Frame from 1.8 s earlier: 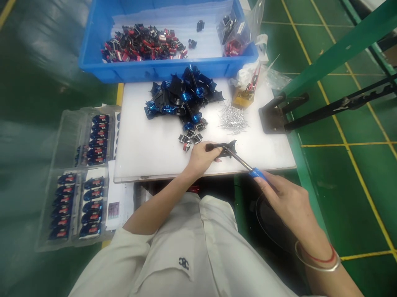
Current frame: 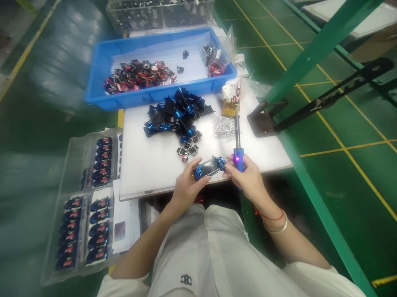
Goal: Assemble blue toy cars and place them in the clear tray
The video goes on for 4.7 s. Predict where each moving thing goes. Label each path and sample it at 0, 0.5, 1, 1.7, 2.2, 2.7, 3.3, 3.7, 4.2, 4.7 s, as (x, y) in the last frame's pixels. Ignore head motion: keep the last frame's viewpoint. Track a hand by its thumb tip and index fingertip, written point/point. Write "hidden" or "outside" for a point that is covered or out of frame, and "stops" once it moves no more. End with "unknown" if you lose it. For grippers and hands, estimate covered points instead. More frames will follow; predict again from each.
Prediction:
blue-handled soldering iron: (238, 153) (202, 142) (215, 148) (219, 155) (224, 162) (229, 164) (227, 164) (226, 164) (222, 158) (219, 161)
blue and black toy car: (210, 168) (174, 180) (177, 177) (195, 171) (201, 166) (207, 168) (205, 169) (205, 169) (205, 168) (205, 173)
small red and black car part: hidden (193, 151) (209, 153) (214, 160) (209, 168) (211, 169) (211, 168) (211, 168) (209, 166) hidden
left hand: (209, 177)/(200, 158) (172, 186)/(165, 174) (174, 183)/(167, 171) (192, 174)/(187, 165) (202, 172)/(197, 158) (209, 179)/(205, 162) (210, 180)/(205, 164) (211, 181)/(204, 164) (203, 174)/(202, 162) (207, 178)/(204, 167)
right hand: (224, 164)/(228, 160) (196, 152)/(199, 152) (208, 155)/(209, 153) (214, 160)/(215, 160) (210, 170)/(213, 166) (213, 169)/(216, 167) (212, 168)/(214, 166) (212, 168)/(213, 166) (210, 167)/(211, 165) (207, 176)/(209, 175)

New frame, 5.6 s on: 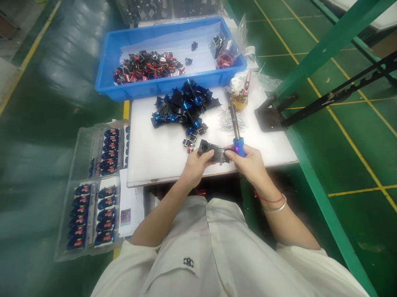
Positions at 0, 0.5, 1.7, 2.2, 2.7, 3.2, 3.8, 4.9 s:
blue-handled soldering iron: (238, 143) (239, 137) (256, 172) (254, 172) (254, 172) (260, 171) (256, 169) (269, 146)
blue and black toy car: (214, 153) (218, 151) (221, 145) (221, 146) (220, 146) (220, 145) (221, 145) (223, 148)
left hand: (216, 150)/(215, 152) (222, 154)/(218, 146) (220, 148)/(218, 140) (220, 148)/(218, 140) (220, 148)/(219, 140) (220, 148)/(218, 140) (220, 148)/(218, 140) (222, 152)/(222, 141)
right hand: (225, 151)/(224, 151) (228, 147)/(225, 145) (262, 177)/(257, 174) (260, 176)/(255, 173) (259, 176)/(254, 173) (266, 176)/(259, 171) (260, 173)/(256, 169) (263, 150)/(261, 156)

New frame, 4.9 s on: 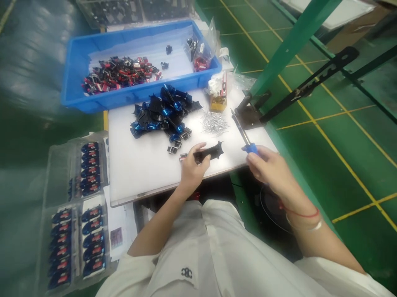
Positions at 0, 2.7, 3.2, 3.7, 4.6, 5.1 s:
blue-handled soldering iron: (249, 147) hidden hidden (217, 151) (226, 148) (225, 147)
blue and black toy car: (208, 153) (76, 181) (77, 179) hidden hidden hidden
blue and black toy car: hidden hidden hidden hidden (137, 127) (140, 109)
left hand: (208, 157)/(206, 145) (76, 176)/(72, 177) (78, 177)/(75, 177) (48, 168)/(48, 162) (139, 134)/(132, 124) (149, 114)/(145, 106)

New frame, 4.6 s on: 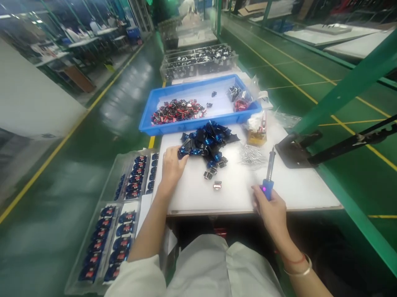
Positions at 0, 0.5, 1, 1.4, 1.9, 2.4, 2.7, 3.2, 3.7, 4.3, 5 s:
blue-handled soldering iron: (268, 184) (267, 182) (272, 183) (277, 177) (277, 187) (273, 185) (276, 184) (281, 188) (304, 188) (308, 164) (307, 166)
blue and black toy car: (185, 150) (191, 137) (192, 137) (239, 182) (241, 181) (245, 195) (247, 201) (245, 187) (233, 182) (222, 186) (219, 187)
left hand: (186, 156)/(183, 148) (197, 142)/(195, 135) (195, 144)/(197, 139) (224, 187)/(232, 192) (230, 191)/(221, 177) (240, 192)/(240, 183) (243, 193)/(242, 180) (244, 195)/(235, 176) (233, 189)/(224, 171) (223, 193)/(213, 176) (220, 194)/(211, 177)
right hand: (252, 185)/(254, 192) (254, 184)/(252, 191) (258, 183)/(255, 190) (264, 181)/(254, 178) (256, 190)/(256, 187) (260, 191)/(257, 186) (260, 191)/(259, 189) (261, 190)/(264, 192) (294, 192)/(290, 191) (307, 172)/(309, 165) (258, 169)/(255, 172)

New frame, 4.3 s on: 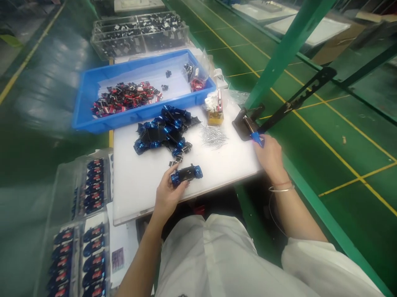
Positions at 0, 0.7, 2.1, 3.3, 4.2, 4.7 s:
blue and black toy car: (186, 174) (185, 176) (191, 177) (199, 178) stops
thin metal pin: hidden (215, 147) (225, 163) (200, 186) stops
left hand: (187, 180)/(177, 166) (185, 182)/(177, 168) (191, 182)/(183, 166) (196, 188)/(192, 166) (197, 190)/(195, 168) (199, 189)/(194, 168)
right hand: (255, 143)/(257, 137) (218, 149)/(216, 153) (227, 165)/(224, 169) (210, 187)/(199, 189) stops

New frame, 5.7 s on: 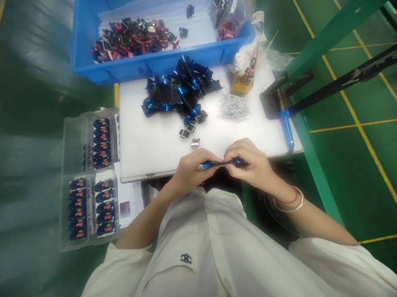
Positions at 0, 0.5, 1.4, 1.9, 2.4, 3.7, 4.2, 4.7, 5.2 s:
blue-handled soldering iron: (284, 116) (284, 116) (288, 121) (275, 163) (262, 168) (276, 161) (256, 131) (257, 130) (228, 137)
blue and black toy car: (222, 163) (219, 156) (222, 142) (225, 145) (225, 145) (224, 144) (232, 156) (224, 148) (188, 157)
left hand: (220, 166)/(223, 164) (220, 160)/(218, 157) (223, 141)/(220, 142) (225, 144)/(224, 146) (225, 145)/(225, 146) (224, 143)/(223, 145) (226, 161)/(234, 161) (220, 164)/(223, 151) (186, 164)/(181, 150)
right hand: (228, 161)/(226, 164) (223, 157)/(222, 155) (289, 129)/(288, 132) (280, 170)/(274, 168) (268, 175)/(261, 168) (279, 168)/(273, 166) (245, 141)/(246, 142) (239, 144)/(244, 142) (214, 149)/(217, 149)

